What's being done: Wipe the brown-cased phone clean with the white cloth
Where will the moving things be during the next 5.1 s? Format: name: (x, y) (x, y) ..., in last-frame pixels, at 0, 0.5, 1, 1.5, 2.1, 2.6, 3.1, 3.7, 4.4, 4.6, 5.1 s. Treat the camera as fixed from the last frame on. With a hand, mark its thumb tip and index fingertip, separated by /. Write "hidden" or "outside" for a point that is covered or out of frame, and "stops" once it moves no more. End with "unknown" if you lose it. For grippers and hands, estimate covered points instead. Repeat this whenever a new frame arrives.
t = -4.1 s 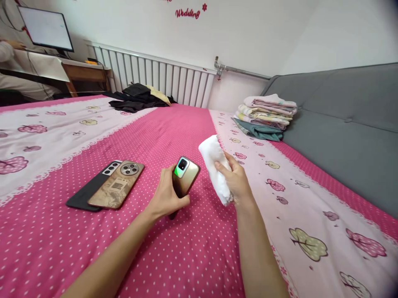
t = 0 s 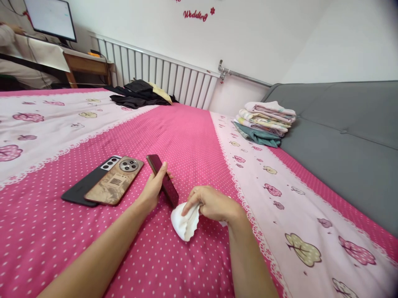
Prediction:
white cloth: (187, 219) (185, 207) (211, 184) (177, 196) (196, 177) (201, 179) (170, 200) (173, 213) (174, 204) (169, 214) (170, 215)
glossy iridescent brown-cased phone: (163, 180) (164, 181) (164, 180) (159, 183) (168, 190) (169, 201) (168, 207) stops
left hand: (166, 163)/(170, 172) (146, 163)/(166, 168) (144, 163)/(168, 167) (144, 164)/(172, 167) (180, 174)/(168, 166) (179, 196)/(169, 178) (148, 199)/(157, 182) (149, 217)/(160, 210) (158, 202)/(167, 196) (148, 222)/(161, 207) (145, 221)/(164, 200)
right hand: (207, 208)/(180, 213) (209, 202)/(182, 203) (218, 186)/(202, 177) (178, 192)/(168, 170) (198, 170)/(199, 150) (202, 173)/(202, 155) (177, 204)/(165, 187) (185, 224)/(177, 202) (183, 208)/(179, 201) (179, 228)/(177, 215) (184, 236)/(183, 214)

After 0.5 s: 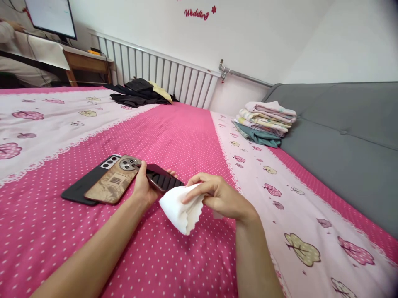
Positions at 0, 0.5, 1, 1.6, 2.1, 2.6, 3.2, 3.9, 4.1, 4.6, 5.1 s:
white cloth: (185, 206) (211, 184) (177, 195) (196, 177) (201, 179) (170, 199) (172, 212) (173, 203) (168, 214) (169, 215) (168, 209)
glossy iridescent brown-cased phone: (164, 180) (163, 180) (158, 183) (168, 189) (168, 200) (168, 207) stops
left hand: (146, 163)/(166, 167) (144, 162)/(168, 166) (144, 163)/(172, 167) (180, 173)/(168, 166) (178, 196)/(169, 177) (147, 198)/(157, 182) (149, 217)/(159, 209) (157, 201)/(166, 196) (148, 221)/(161, 206) (144, 220)/(164, 199) (153, 207)/(161, 197)
right hand: (209, 201)/(182, 203) (218, 186)/(202, 176) (178, 191)/(168, 169) (198, 170)/(199, 149) (202, 172)/(202, 154) (177, 203)/(165, 187) (185, 223)/(177, 202) (182, 207)/(179, 200) (179, 228)/(177, 214) (184, 236)/(182, 213) (186, 216)/(182, 207)

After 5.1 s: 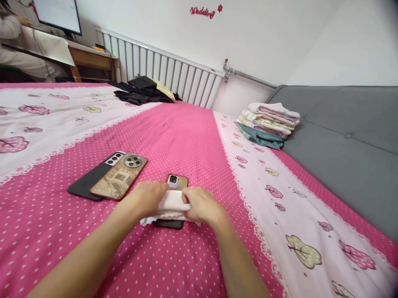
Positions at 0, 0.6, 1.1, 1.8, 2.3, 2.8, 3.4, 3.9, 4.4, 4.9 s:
white cloth: (171, 206) (179, 176) (179, 178) (180, 189) (180, 181) (179, 182) (179, 190) (181, 183) (177, 181) (178, 181)
left hand: (157, 204)/(164, 194) (165, 176)/(169, 174) (162, 185)/(171, 170) (161, 189)/(165, 185) (166, 173)/(175, 167) (165, 191)/(176, 175) (161, 196)/(170, 191) (165, 177)/(174, 172) (163, 187)/(172, 173) (162, 186)/(164, 180)
right hand: (189, 214)/(185, 204) (192, 186)/(188, 178) (193, 190)/(189, 180) (195, 196)/(192, 190) (194, 181)/(186, 168) (184, 194)/(182, 177) (193, 197)/(183, 192) (193, 186)/(190, 172) (185, 189)/(184, 174) (192, 189)/(187, 178)

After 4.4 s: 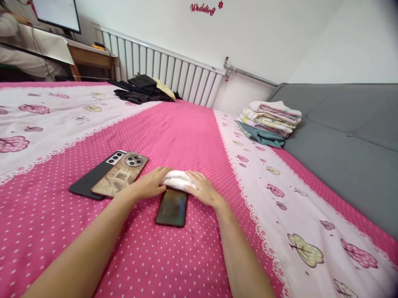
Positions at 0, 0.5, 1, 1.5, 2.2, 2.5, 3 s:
white cloth: (178, 180) (179, 180) (175, 198) (173, 219) (174, 202) (176, 188) (180, 174)
left hand: (164, 185)/(173, 172) (164, 185)/(166, 178) (160, 201)/(156, 197) (152, 220)/(151, 216) (155, 203)/(158, 197) (160, 190)/(162, 184) (163, 173)/(166, 170)
right hand: (186, 188)/(185, 173) (194, 188)/(188, 177) (192, 198)/(187, 196) (193, 226)/(186, 218) (192, 210)/(189, 199) (189, 194)/(188, 186) (195, 178)/(191, 174)

